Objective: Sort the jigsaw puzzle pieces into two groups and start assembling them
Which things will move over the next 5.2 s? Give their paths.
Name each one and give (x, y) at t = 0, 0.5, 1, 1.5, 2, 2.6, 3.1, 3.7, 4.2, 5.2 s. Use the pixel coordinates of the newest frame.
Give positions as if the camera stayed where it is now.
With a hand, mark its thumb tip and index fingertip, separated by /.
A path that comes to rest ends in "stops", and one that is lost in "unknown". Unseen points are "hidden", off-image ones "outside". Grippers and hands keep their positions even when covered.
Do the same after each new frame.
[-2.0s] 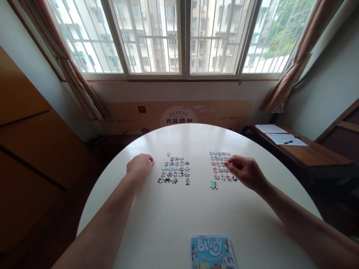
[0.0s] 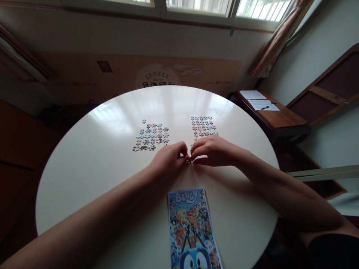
small multicolored jigsaw piece: (189, 161) (196, 155) (193, 155) stops
left hand: (186, 158)/(186, 158) (185, 158)/(188, 155) (187, 157)/(190, 156) (188, 158)/(191, 156) (187, 157)/(189, 157) (189, 159)/(193, 156) (188, 160)/(194, 151) (189, 159)/(192, 152) (180, 162)/(186, 162) (126, 127)/(133, 127)
right hand: (195, 162)/(192, 163) (200, 155)/(197, 159) (198, 156)/(195, 157) (198, 155)/(195, 157) (201, 144)/(196, 147) (201, 147)/(196, 150) (200, 144)/(197, 147) (203, 137)/(198, 138) (204, 137)/(199, 138) (210, 135)/(206, 138)

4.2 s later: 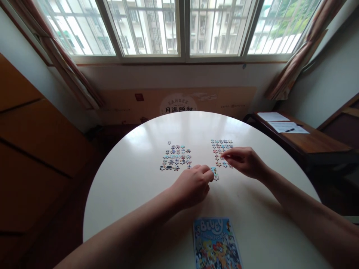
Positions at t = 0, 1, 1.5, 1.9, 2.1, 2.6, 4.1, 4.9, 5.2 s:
small blue and white jigsaw piece: (168, 152) (168, 152) (168, 152) (168, 152) (168, 152) (168, 152) (155, 153) (211, 179) (215, 180)
left hand: (204, 183)/(210, 184) (158, 147)/(162, 147) (160, 149)/(166, 149) (161, 150)/(166, 151) (162, 152)/(165, 153) (161, 152)/(166, 150) (152, 155)/(157, 153) (204, 179)/(212, 181) (210, 181)/(217, 182)
right hand: (228, 160)/(223, 161) (234, 159)/(230, 161) (233, 158)/(229, 161) (233, 157)/(229, 161) (233, 157)/(229, 161) (233, 157)/(229, 160) (232, 158)/(227, 160) (224, 172)/(219, 174) (222, 172)/(219, 174)

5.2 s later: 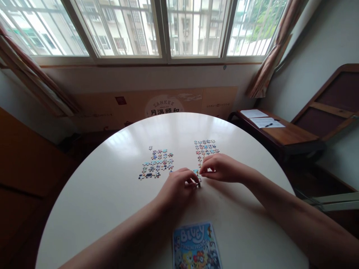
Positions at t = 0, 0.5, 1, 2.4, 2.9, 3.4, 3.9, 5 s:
left hand: (192, 186)/(199, 187) (189, 184)/(195, 184) (195, 184)/(198, 185) (193, 182)/(192, 186) (193, 180)/(192, 184) (182, 169)/(180, 175) (155, 151)/(145, 168) unknown
right hand: (204, 175)/(201, 178) (203, 180)/(201, 182) (202, 182)/(203, 183) (204, 183)/(208, 184) (203, 181)/(209, 182) (204, 171)/(212, 174) (213, 153)/(229, 159) (210, 158)/(225, 165)

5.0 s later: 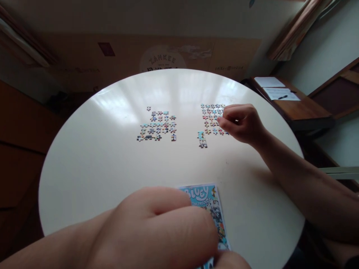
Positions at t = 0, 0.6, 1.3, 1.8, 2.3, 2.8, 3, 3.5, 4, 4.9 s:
right hand: (220, 121)/(239, 129) (226, 118)/(245, 126) (229, 115)/(247, 122) (228, 114)/(245, 122) (226, 114)/(243, 122) (226, 112)/(240, 122) (225, 112)/(237, 123) (220, 117)/(234, 128) (220, 119)/(236, 129) (218, 120)/(233, 131)

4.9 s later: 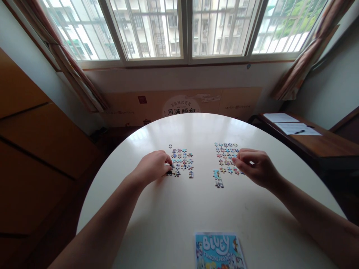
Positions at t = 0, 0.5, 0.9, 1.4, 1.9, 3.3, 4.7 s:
small dark blue jigsaw piece: (171, 167) (170, 162) (214, 200) (217, 198) (219, 195) (222, 189) (220, 188)
left hand: (170, 167)/(171, 168) (171, 164)/(169, 165) (209, 196)/(218, 199) (209, 191)/(211, 195) (217, 199)/(213, 200) (209, 191)/(214, 192) (215, 190)/(220, 191)
right hand: (234, 160)/(250, 172) (233, 160)/(249, 172) (232, 163)/(250, 174) (228, 186)/(232, 187) (227, 198)/(224, 199) (227, 191)/(226, 191) (225, 192)/(220, 194)

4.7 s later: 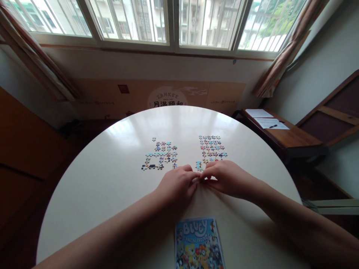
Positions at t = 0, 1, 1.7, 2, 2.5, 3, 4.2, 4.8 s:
left hand: (197, 182)/(201, 182) (197, 183)/(201, 184) (197, 183)/(202, 183) (197, 183)/(201, 183) (197, 184)/(201, 183) (196, 182)/(201, 180) (195, 183)/(200, 182) (186, 167)/(179, 173)
right hand: (206, 183)/(202, 185) (206, 182)/(206, 185) (206, 181)/(207, 183) (207, 180)/(207, 181) (206, 182)/(203, 185) (209, 164)/(205, 166) (203, 163)/(199, 165) (214, 148)/(210, 150)

